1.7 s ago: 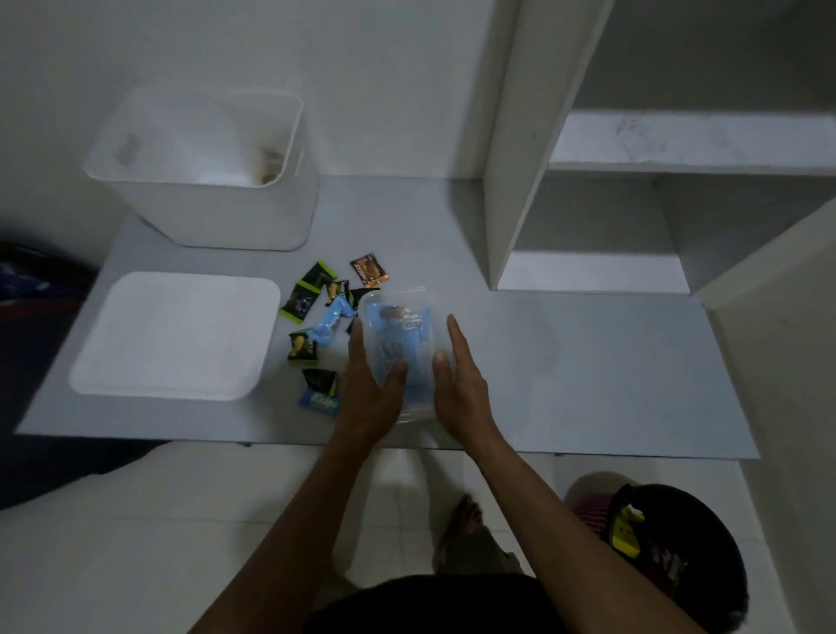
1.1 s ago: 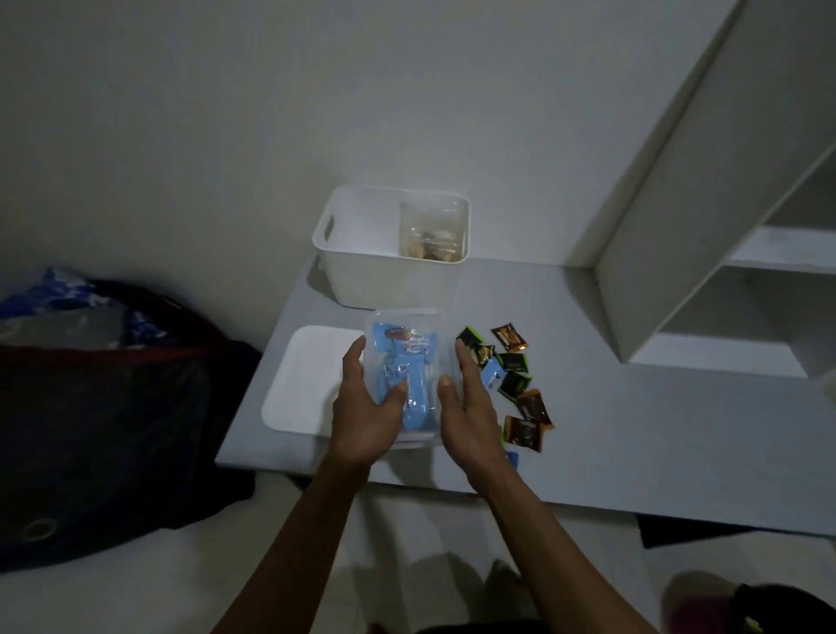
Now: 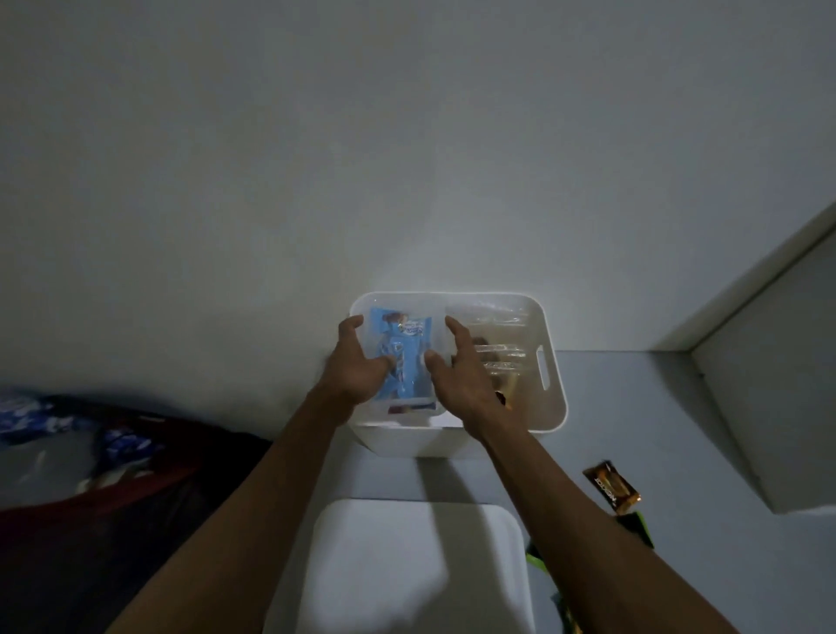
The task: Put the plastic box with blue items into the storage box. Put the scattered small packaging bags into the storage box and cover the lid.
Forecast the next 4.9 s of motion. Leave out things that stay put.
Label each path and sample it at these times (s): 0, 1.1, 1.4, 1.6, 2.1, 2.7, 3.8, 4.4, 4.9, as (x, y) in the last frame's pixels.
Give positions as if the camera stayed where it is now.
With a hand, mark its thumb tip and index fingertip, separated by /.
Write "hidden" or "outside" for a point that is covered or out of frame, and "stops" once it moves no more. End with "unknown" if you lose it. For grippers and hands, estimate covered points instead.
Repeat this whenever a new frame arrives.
clear plastic box with blue items: (402, 356) (402, 375) (402, 373) (398, 364) stops
bunch of black-green and dark blue packets: (568, 616) (568, 616) (568, 616) (568, 616) (568, 616) outside (518, 596) (526, 596) (533, 596)
bunch of brown and black-green packets: outside outside outside outside outside (656, 623) outside (671, 620) (679, 616)
left hand: (392, 362)/(363, 317) (398, 382)/(383, 352) (390, 376)/(379, 350) (392, 368)/(372, 341) (500, 545)/(469, 495) outside/(606, 628) (615, 631)/(576, 604) (619, 633)/(596, 609) (626, 627)/(598, 605)
right hand: (429, 349)/(448, 316) (423, 386)/(442, 351) (415, 382)/(431, 348) (422, 374)/(440, 340) (669, 543)/(686, 497) (663, 628)/(647, 575) outside/(681, 620) (681, 630)/(682, 591) outside/(704, 587)

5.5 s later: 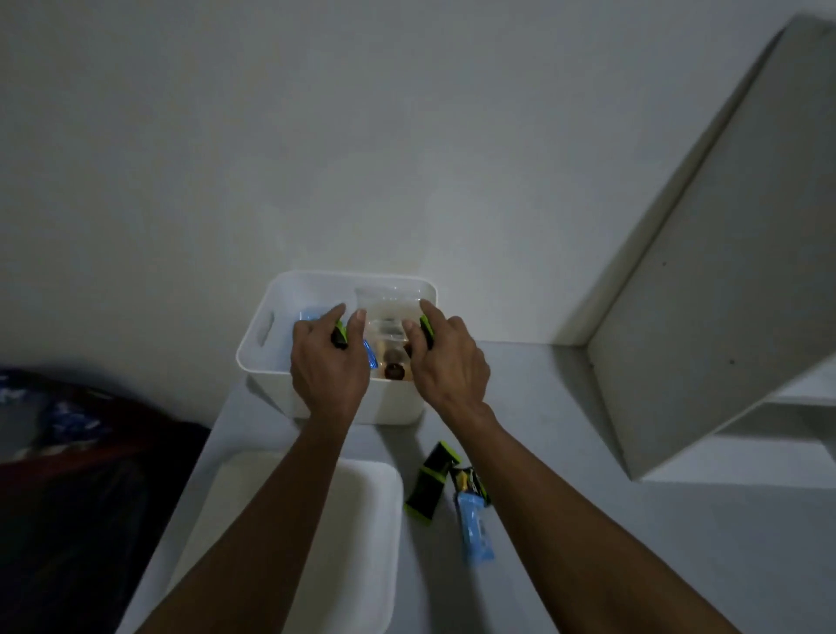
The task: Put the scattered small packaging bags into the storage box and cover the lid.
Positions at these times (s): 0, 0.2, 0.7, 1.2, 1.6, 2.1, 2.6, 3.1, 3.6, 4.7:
bunch of black-green and dark blue packets: (347, 341) (353, 329) (353, 352) (364, 366) (364, 366) (364, 366) (364, 366) (364, 366) hidden hidden
bunch of brown and black-green packets: (426, 332) (408, 324) (393, 378) (393, 378) (393, 378) (393, 378) (393, 378) (393, 378) hidden hidden
bunch of light blue and black-green packets: (449, 497) (449, 497) (449, 497) (449, 497) (453, 490) (458, 458) (478, 435) (462, 428) (359, 311) hidden
bunch of orange, yellow and black packets: (470, 482) (470, 482) (470, 482) (470, 482) (478, 461) (516, 475) (518, 449) (524, 445) (408, 308) hidden
left hand: (356, 311)/(339, 305) (356, 295)/(341, 294) (352, 306)/(358, 322) (463, 478)/(440, 447) (476, 513)/(445, 460) (472, 465)/(451, 439) (480, 446)/(479, 413) (474, 434)/(458, 400) (370, 310)/(349, 287) (276, 453)/(259, 433)
right hand: (414, 320)/(427, 299) (395, 308)/(407, 299) (434, 317)/(438, 314) (498, 451)/(507, 430) (466, 473)/(469, 445) (501, 473)/(511, 456) (506, 437)/(523, 422) (510, 433)/(530, 415) (395, 296)/(414, 277) (408, 437)/(426, 418)

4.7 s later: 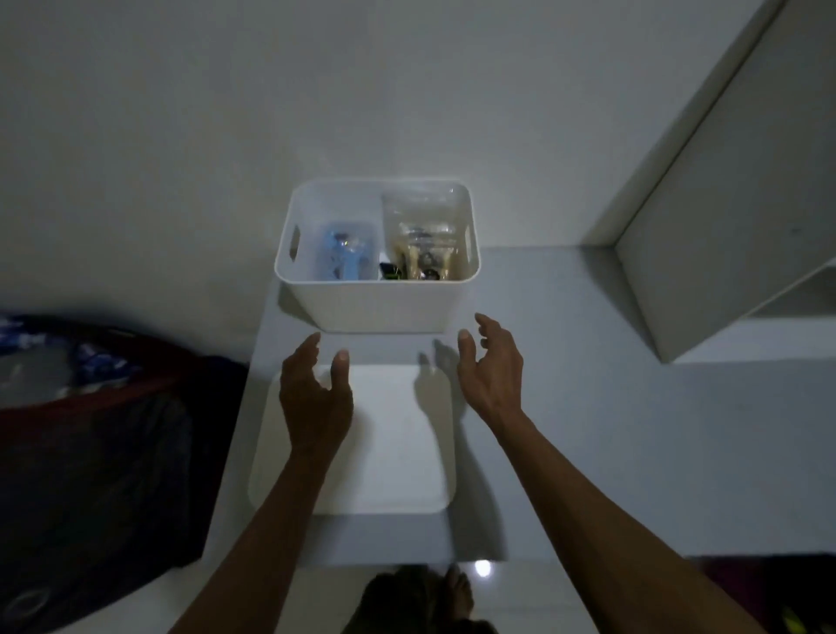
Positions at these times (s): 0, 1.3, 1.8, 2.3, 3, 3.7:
white storage box lid: (359, 438) (347, 455) (345, 344) (366, 255) (377, 230) (376, 225)
left hand: (342, 355)/(319, 338) (289, 470)/(239, 442) (279, 374)/(202, 316) (322, 274)/(254, 235) (341, 240)/(284, 214) (329, 230)/(285, 215)
right hand: (466, 332)/(479, 315) (415, 470)/(469, 445) (437, 374)/(517, 340) (442, 264)/(499, 245) (441, 228)/(484, 217) (446, 225)/(483, 217)

